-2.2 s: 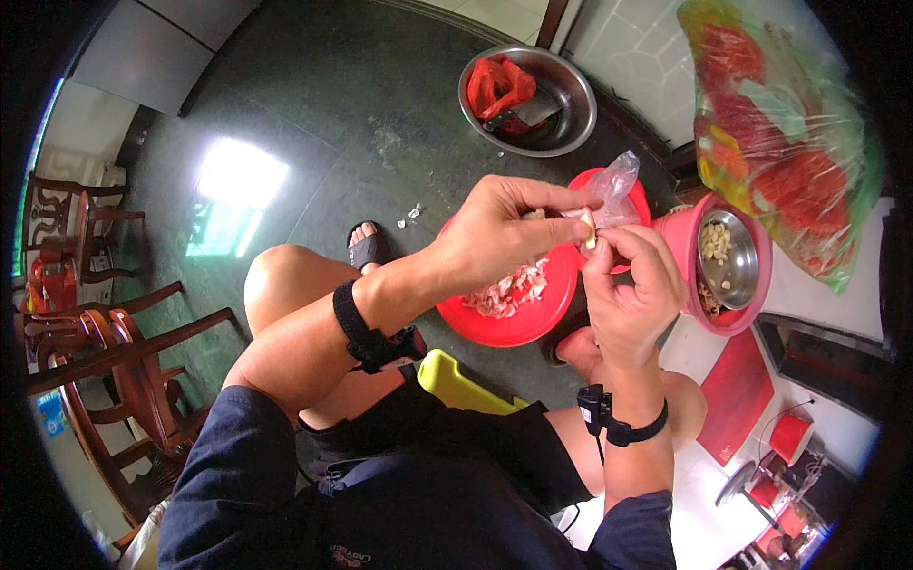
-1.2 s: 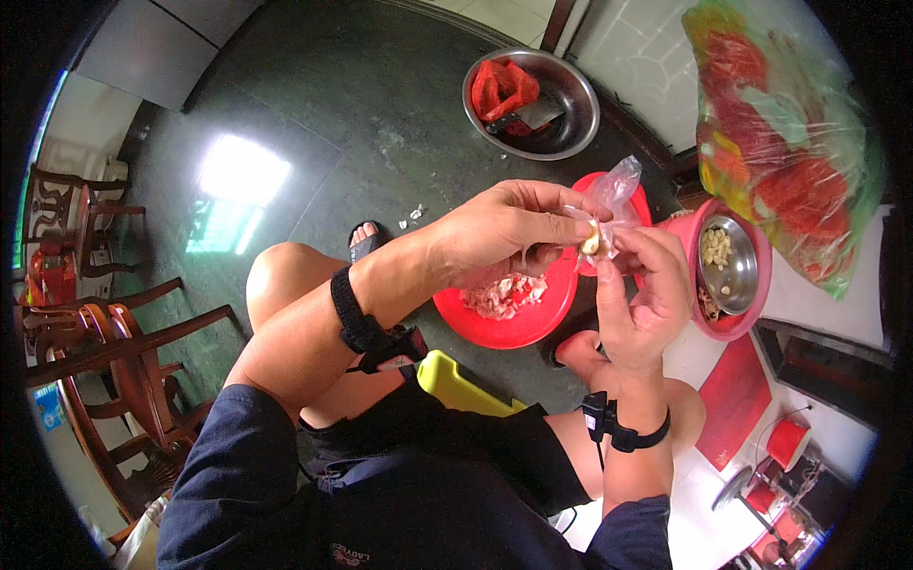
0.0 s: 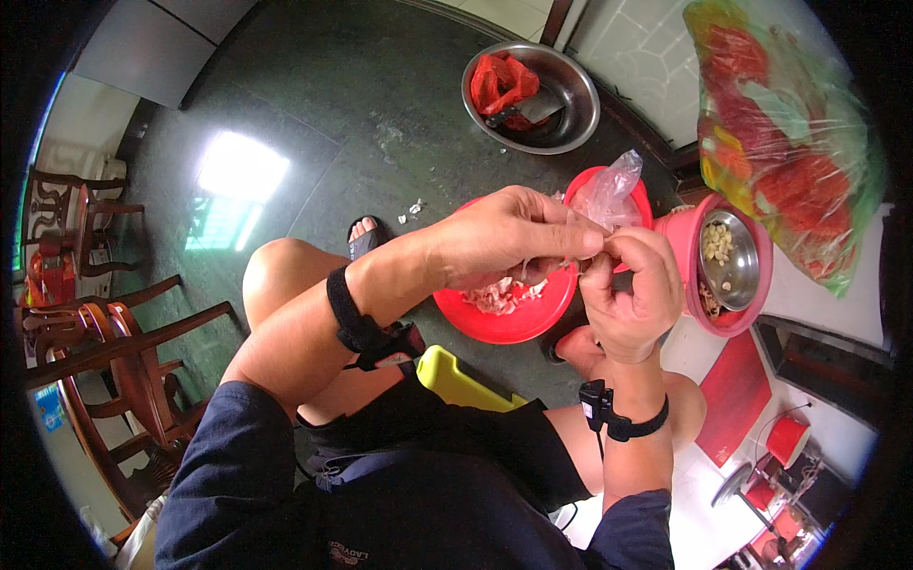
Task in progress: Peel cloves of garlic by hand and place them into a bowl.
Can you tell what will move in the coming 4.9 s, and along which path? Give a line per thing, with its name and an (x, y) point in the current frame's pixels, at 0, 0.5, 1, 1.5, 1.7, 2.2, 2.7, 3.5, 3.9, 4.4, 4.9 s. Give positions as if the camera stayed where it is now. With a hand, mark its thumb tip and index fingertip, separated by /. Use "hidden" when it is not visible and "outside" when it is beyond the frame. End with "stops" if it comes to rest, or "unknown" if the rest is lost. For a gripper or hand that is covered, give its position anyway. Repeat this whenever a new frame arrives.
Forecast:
pale garlic clove: (589, 244) (594, 238) (582, 231) (588, 235) (593, 232) (595, 233) (600, 230) (592, 220) (587, 217) (578, 225) (580, 229)
left hand: (590, 242)/(602, 249) (585, 255)/(608, 235) (582, 247)/(591, 223) (586, 249)/(596, 229) (587, 247)/(597, 232) (587, 251)/(601, 227) (588, 237)/(600, 235) (585, 234)/(594, 210) (575, 224)/(582, 207) (570, 232)/(571, 218) (573, 235)/(570, 223)
right hand: (603, 248)/(607, 241) (625, 245)/(627, 236) (612, 237)/(613, 228) (612, 234)/(614, 229) (617, 230)/(618, 223) (637, 229)/(633, 223) (618, 238)/(621, 228) (611, 231)/(615, 226) (614, 232)/(615, 221) (599, 236)/(603, 227) (598, 236)/(601, 229)

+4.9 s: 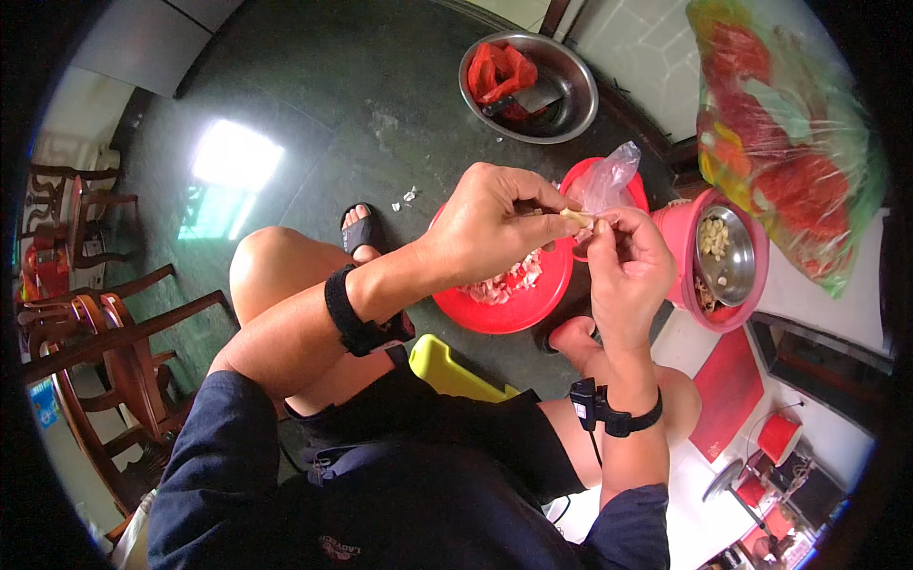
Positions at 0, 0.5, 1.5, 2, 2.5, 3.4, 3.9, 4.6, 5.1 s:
pale garlic clove: (576, 218) (587, 196) (590, 211) (590, 223) (584, 227) (524, 180) hidden hidden hidden
left hand: (570, 224)/(567, 211) (582, 208)/(589, 209) (582, 203)/(592, 197) (584, 236)/(604, 200) (573, 225)/(604, 206) (532, 176)/(531, 174) (554, 224)/(543, 221) (574, 246)/(595, 216) (571, 242)/(590, 181)
right hand: (595, 226)/(597, 219) (619, 221)/(617, 210) (601, 218)/(607, 213) (612, 222)/(615, 214) (607, 224)/(608, 216) (536, 260)/(545, 271) (547, 250)/(549, 205) (696, 236)/(688, 225) (580, 236)/(590, 206)

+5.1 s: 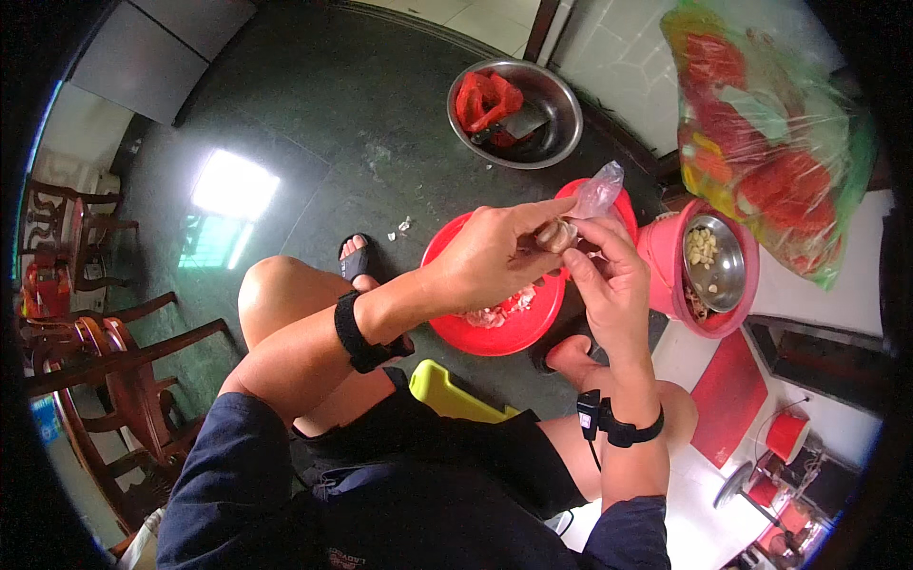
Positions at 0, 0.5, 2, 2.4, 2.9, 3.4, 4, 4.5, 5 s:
small garlic clove: hidden hidden hidden hidden (567, 222) (589, 227) (573, 214) (572, 226) (576, 217)
cluster of unpeeled garlic cloves: (556, 235) (560, 240) (549, 234) (532, 226) hidden hidden hidden (535, 231) (537, 218)
left hand: (557, 263)/(572, 205) (583, 258)/(581, 215) (558, 195)/(567, 211) (541, 175)/(552, 195) (537, 186)/(548, 196) (585, 254)/(591, 216) (568, 234)/(569, 208) (557, 234)/(564, 215) (574, 229)/(574, 221)
right hand: (565, 257)/(574, 228) (584, 239)/(561, 237) (555, 242)/(565, 231) (526, 247)/(547, 220) (573, 228)/(569, 217) (615, 219)/(586, 229) (595, 227)/(581, 223) (582, 239)/(585, 231) (592, 231)/(590, 230)

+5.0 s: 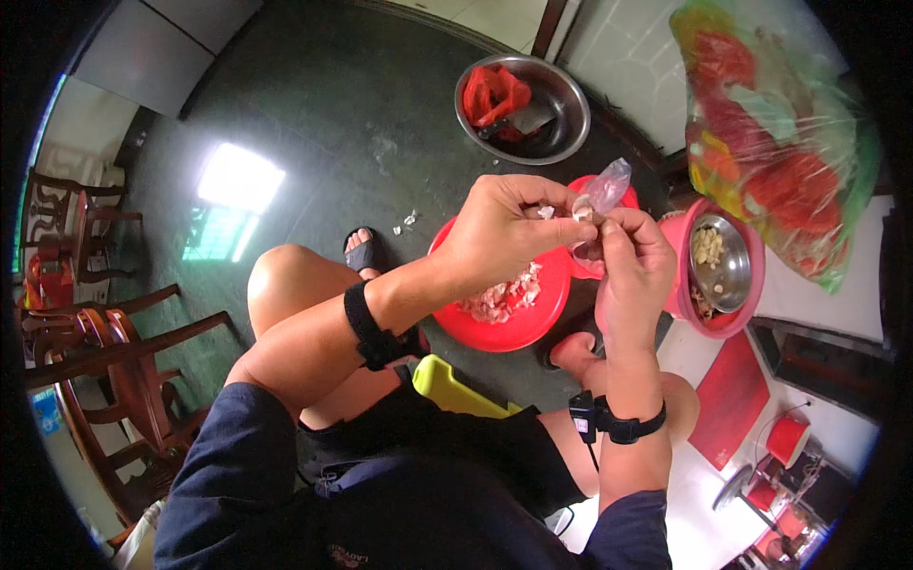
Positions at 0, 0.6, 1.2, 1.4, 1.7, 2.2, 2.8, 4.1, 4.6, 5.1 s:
small garlic clove: (583, 212) (583, 210) (583, 201) (586, 204) (587, 217) (590, 229) (591, 217) (586, 236) (582, 242) (583, 258)
cluster of unpeeled garlic cloves: (544, 212) (546, 218) (538, 211) (543, 214) (545, 228) (549, 236) (543, 208) (537, 207) (533, 211) (539, 223)
left hand: (581, 224)/(581, 216) (576, 220)/(584, 197) (583, 213)/(595, 200) (579, 210)/(593, 195) (573, 227)/(594, 196) (571, 237)/(593, 210) (582, 217)/(596, 214) (574, 221)/(586, 215) (574, 227)/(580, 222) (581, 242)/(585, 239)
right hand: (599, 227)/(597, 225) (594, 226)/(601, 216) (612, 220)/(611, 217) (613, 220)/(616, 211) (597, 224)/(603, 215) (596, 229)/(603, 222) (619, 234)/(619, 219) (610, 229)/(604, 225) (598, 248)/(600, 240) (607, 243)/(612, 238)

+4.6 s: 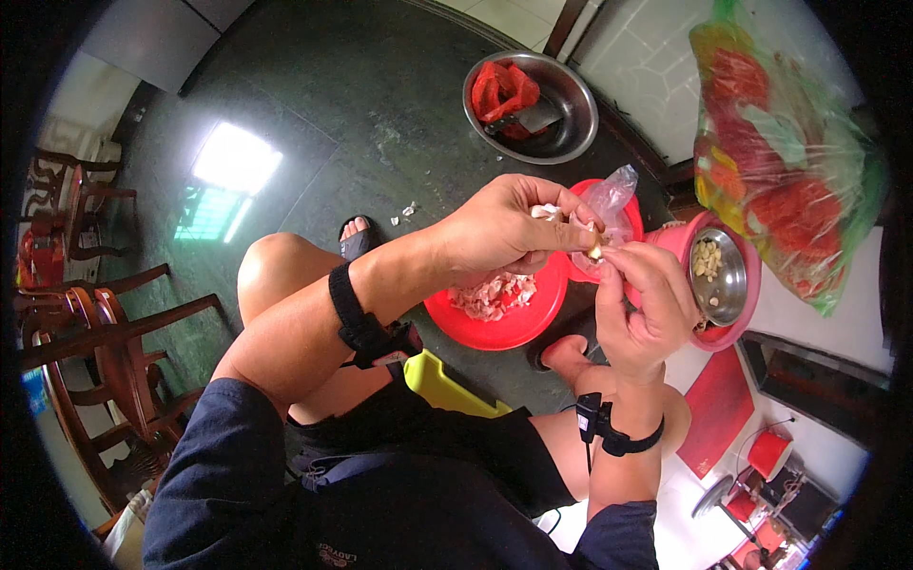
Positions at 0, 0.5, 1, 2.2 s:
small garlic clove: (595, 249) (594, 265) (591, 267) (584, 248)
cluster of unpeeled garlic cloves: (546, 214) (553, 227) (556, 239) (555, 236)
left hand: (588, 234)/(593, 229) (594, 250)/(597, 246) (597, 281)/(599, 263) (579, 258)/(569, 244)
right hand: (611, 257)/(614, 249) (618, 252)/(624, 248) (629, 249)/(627, 244) (603, 246)/(604, 239)

